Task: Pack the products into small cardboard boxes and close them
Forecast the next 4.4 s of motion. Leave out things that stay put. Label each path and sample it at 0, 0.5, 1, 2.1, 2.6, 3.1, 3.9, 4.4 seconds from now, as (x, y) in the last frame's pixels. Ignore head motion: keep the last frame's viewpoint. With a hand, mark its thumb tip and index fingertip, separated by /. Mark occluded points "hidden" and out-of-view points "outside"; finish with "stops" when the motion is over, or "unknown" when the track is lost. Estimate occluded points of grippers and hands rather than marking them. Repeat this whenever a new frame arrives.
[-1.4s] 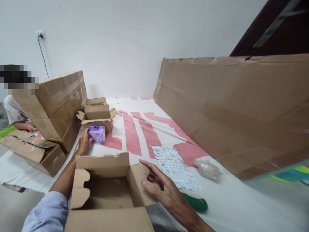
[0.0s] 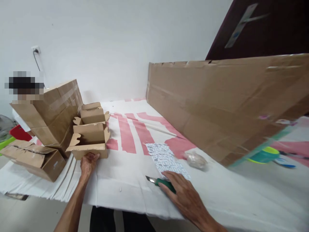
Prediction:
small cardboard box: (90, 143) (92, 131) (94, 123) (90, 132) stops
small cardboard box: (43, 162) (43, 162) (43, 162) (43, 162) (49, 164) (74, 171) (104, 178) (115, 184)
left hand: (98, 154)/(96, 159) (99, 140)/(96, 146) (102, 138)/(98, 138) (95, 193)/(95, 185) (49, 173)/(39, 163) (58, 177)/(50, 167) (81, 196)/(77, 168) (90, 214)/(87, 174)
right hand: (161, 183)/(159, 175) (165, 185)/(162, 178) (164, 187)/(161, 182) (162, 199)/(158, 192) unknown

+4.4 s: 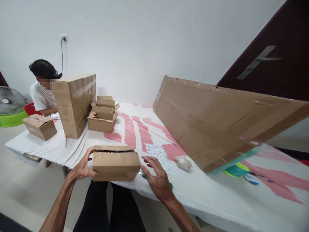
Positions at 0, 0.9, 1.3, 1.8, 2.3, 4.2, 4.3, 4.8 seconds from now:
small cardboard box: (116, 164) (123, 165) (116, 166) (114, 164) (113, 163) (111, 157) (115, 158) (117, 163)
crumpled ball of tape: (183, 163) (183, 163) (183, 163) (183, 163) (183, 163) (185, 154) (188, 157) (184, 160)
left hand: (99, 174)/(99, 148) (109, 183)/(107, 147) (99, 179)/(98, 150) (98, 174)/(96, 148) (100, 166)/(97, 146) (101, 152)/(98, 146) (101, 153)/(98, 147) (98, 158)/(98, 148)
right hand: (142, 165)/(140, 158) (145, 162)/(142, 157) (138, 163)/(134, 158) (136, 164)/(133, 161) (130, 159)/(128, 156) (191, 152)/(191, 152) (192, 154)/(189, 156) (187, 159)/(183, 162)

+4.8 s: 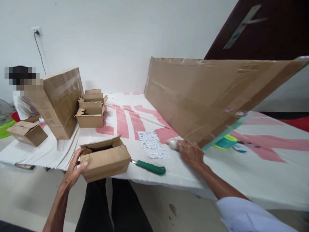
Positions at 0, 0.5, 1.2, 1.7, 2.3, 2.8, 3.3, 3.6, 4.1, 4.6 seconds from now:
small cardboard box: (105, 160) (103, 162) (102, 168) (102, 165) (98, 162) (97, 176) stops
yellow snack box: hidden hidden (100, 162) (101, 162) (99, 144) (98, 152) (91, 132) (92, 133) (91, 132) (91, 122)
left hand: (86, 159)/(86, 148) (80, 154)/(86, 148) (89, 179)/(86, 150) (90, 185)/(83, 148) (87, 169)/(81, 141) (85, 158)/(84, 140) (85, 140)/(81, 132) (87, 141)/(85, 135) (87, 139)/(85, 135) unknown
right hand: (177, 142)/(174, 145) (156, 137)/(152, 134) (122, 174)/(119, 179) (109, 164)/(108, 161) (109, 147)/(104, 137) (109, 139)/(107, 130) (104, 134)/(105, 122) (103, 133)/(104, 125) (103, 132)/(103, 125) (109, 123)/(108, 114)

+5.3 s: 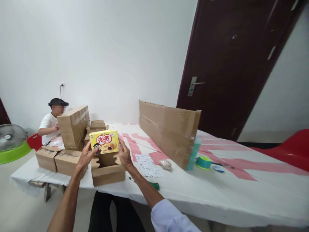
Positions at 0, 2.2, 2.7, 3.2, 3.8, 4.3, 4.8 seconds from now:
small cardboard box: (108, 170) (121, 170) (137, 172) (115, 157) (96, 143) (98, 139) (99, 137)
right hand: (118, 143)/(115, 137) (133, 157)/(133, 161) (150, 162)/(150, 165) unknown

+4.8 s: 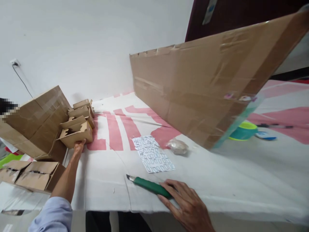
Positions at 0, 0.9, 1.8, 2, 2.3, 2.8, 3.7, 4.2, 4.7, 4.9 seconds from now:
small cardboard box with clear tape: (41, 177) (41, 177) (41, 177) (41, 177) (41, 177) (41, 177) (51, 184) (62, 183) (78, 188) (79, 188)
right hand: (162, 192)/(159, 184) (163, 192)/(160, 185) (161, 191)/(160, 184) (161, 190)/(160, 183) (160, 189)/(159, 182) (161, 194)/(160, 185) (151, 193)/(151, 184) stops

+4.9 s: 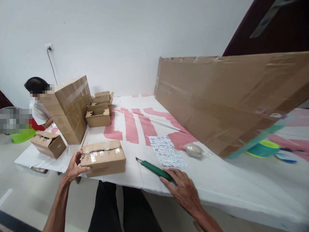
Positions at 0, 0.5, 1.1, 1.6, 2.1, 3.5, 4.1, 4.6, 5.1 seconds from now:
small cardboard box with clear tape: (103, 158) (111, 161) (111, 162) (111, 162) (109, 162) (112, 162) (113, 163) stops
green utility knife: (155, 169) (155, 169) (155, 169) (155, 169) hidden (160, 163) (149, 168) (149, 171) (149, 171)
left hand: (90, 167)/(83, 155) (96, 167)/(90, 162) (99, 171)/(97, 154) (99, 173)/(96, 150) (99, 174)/(95, 149) (101, 178)/(91, 146) (101, 179)/(93, 146) (99, 179)/(97, 147) (99, 174)/(98, 144)
right hand: (162, 176)/(162, 170) (162, 177)/(161, 171) (160, 177)/(160, 170) (134, 164)/(129, 155) (125, 157)/(119, 150) (162, 165)/(160, 162) (149, 166)/(148, 164) unknown

